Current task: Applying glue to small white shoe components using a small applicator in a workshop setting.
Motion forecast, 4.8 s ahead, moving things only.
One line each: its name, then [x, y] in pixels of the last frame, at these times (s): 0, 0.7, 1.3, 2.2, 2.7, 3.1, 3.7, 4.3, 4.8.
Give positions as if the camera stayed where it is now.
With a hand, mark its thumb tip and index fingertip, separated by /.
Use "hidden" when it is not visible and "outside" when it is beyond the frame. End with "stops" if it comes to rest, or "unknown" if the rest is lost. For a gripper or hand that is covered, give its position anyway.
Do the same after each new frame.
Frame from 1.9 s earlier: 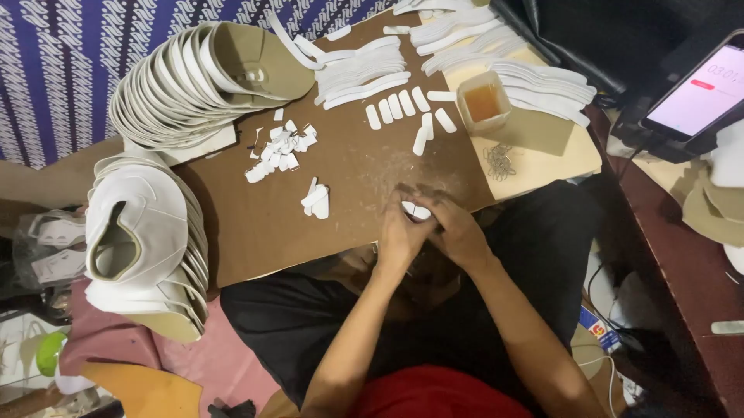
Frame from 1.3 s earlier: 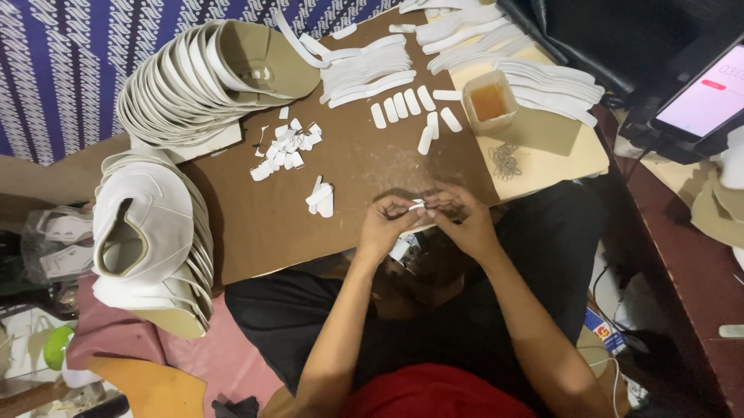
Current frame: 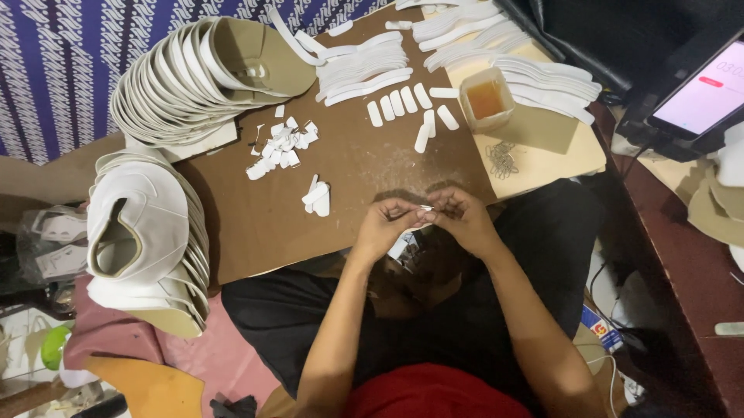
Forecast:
small white shoe tab: [427, 209] [429, 206] [429, 206] [402, 196] [417, 202] [417, 207] [408, 210] [411, 207] [418, 202]
left hand: [424, 216]/[421, 211] [417, 210]/[408, 194] [419, 212]/[416, 198] [400, 199]/[384, 184] [416, 208]/[402, 192] [417, 209]/[406, 189] [418, 211]/[416, 211] [419, 211]/[416, 209] [409, 207]/[410, 205]
right hand: [426, 215]/[429, 200] [437, 206]/[438, 199] [434, 207]/[437, 200] [430, 202]/[442, 172] [420, 206]/[430, 185] [422, 209]/[423, 184] [417, 217]/[420, 186] [423, 209]/[425, 184] [433, 202]/[436, 185]

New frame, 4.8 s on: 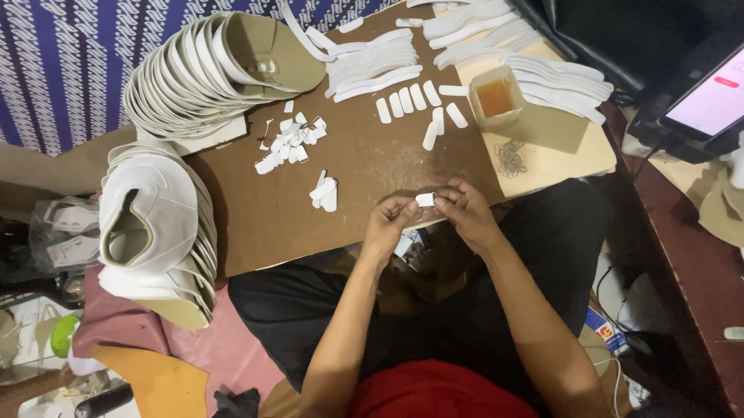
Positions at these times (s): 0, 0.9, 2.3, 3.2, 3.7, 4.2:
left hand: [415, 204]/[416, 202] [401, 188]/[414, 191] [432, 205]/[424, 200] [433, 208]/[428, 208] [417, 207]/[422, 198] [426, 208]/[426, 201]
right hand: [439, 200]/[443, 183] [441, 200]/[446, 183] [434, 204]/[440, 188] [433, 212]/[440, 197] [438, 209]/[444, 189] [433, 211]/[446, 181]

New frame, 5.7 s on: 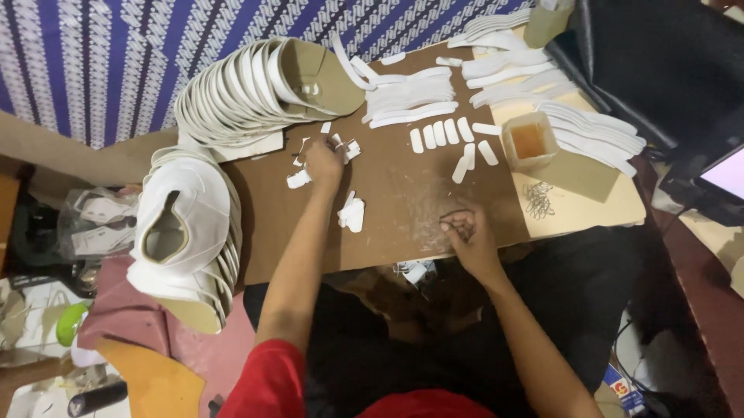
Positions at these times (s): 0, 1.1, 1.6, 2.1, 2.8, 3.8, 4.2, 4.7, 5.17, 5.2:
small white shoe tab: [416, 140] [411, 154] [482, 219] [563, 215] [549, 200] [494, 206] [487, 207] [485, 213] [478, 214] [477, 215]
left hand: [342, 150]/[335, 149] [400, 154]/[396, 160] [469, 215]/[473, 218] [512, 191]/[513, 180] [511, 190]/[512, 178] [473, 214]/[468, 202] [468, 212]/[463, 199] [463, 215]/[462, 201] [464, 220]/[459, 209] [463, 219]/[458, 210]
right hand: [441, 226]/[458, 206] [446, 214]/[452, 198] [485, 205]/[485, 203] [558, 201]/[566, 186] [550, 201]/[552, 196] [481, 205]/[492, 202] [477, 204]/[480, 206] [472, 213]/[478, 208] [469, 212]/[470, 207] [467, 213]/[469, 206]

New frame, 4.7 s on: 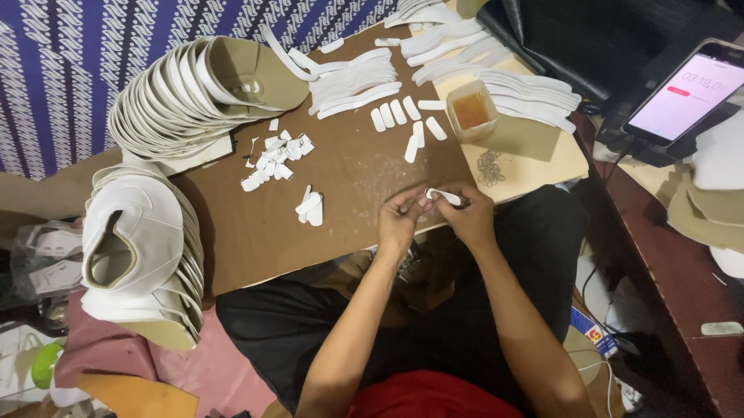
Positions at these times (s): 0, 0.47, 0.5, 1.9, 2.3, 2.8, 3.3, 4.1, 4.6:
small white shoe tab: [444, 196] [438, 198] [437, 199] [409, 212] [407, 205] [407, 210] stops
left hand: [425, 201]/[422, 187] [426, 205]/[420, 195] [425, 205]/[420, 196] [438, 217]/[414, 202] [417, 213]/[404, 200] [413, 218]/[404, 208] [412, 222]/[405, 215] [410, 223]/[402, 215] [405, 216]/[396, 209]
right hand: [433, 198]/[438, 192] [429, 198]/[430, 192] [428, 198]/[429, 192] [408, 217]/[406, 200] [414, 212]/[415, 191] [415, 213]/[420, 197] [421, 219]/[425, 200] [418, 213]/[414, 206] [422, 210]/[423, 206]

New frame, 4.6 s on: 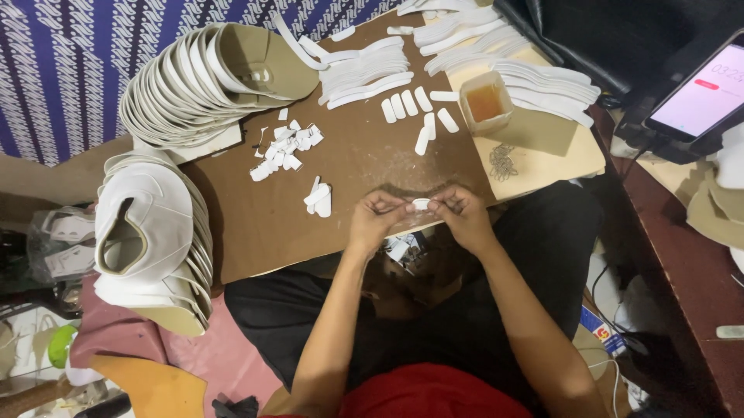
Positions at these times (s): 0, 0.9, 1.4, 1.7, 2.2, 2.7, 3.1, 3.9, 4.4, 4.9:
small white shoe tab: [421, 204] [420, 215] [417, 217] [417, 214] [418, 212] [419, 212] [415, 209] [406, 211] [405, 208] [411, 205]
right hand: [432, 204]/[433, 200] [428, 211]/[431, 209] [423, 215]/[419, 209] [427, 213]/[426, 205] [429, 212]/[430, 207] [428, 213]/[427, 205] [424, 211]/[428, 199] [420, 214]/[427, 196] [418, 216]/[421, 198] [420, 213]/[431, 201]

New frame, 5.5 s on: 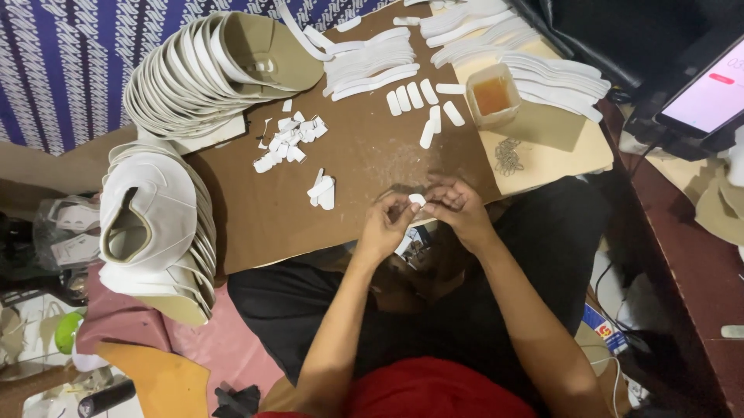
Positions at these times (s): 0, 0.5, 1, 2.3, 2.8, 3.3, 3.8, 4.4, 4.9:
left hand: [419, 208]/[414, 207] [419, 204]/[417, 202] [417, 203]/[419, 203] [410, 208]/[412, 210] [388, 184]/[412, 199] [418, 213]/[418, 205] stops
right hand: [422, 208]/[429, 181] [422, 205]/[428, 180] [426, 207]/[432, 187] [420, 214]/[418, 188] [423, 206]/[429, 182] [425, 207]/[432, 181] [425, 208]/[435, 183] [433, 208]/[442, 180] [435, 210]/[445, 182]

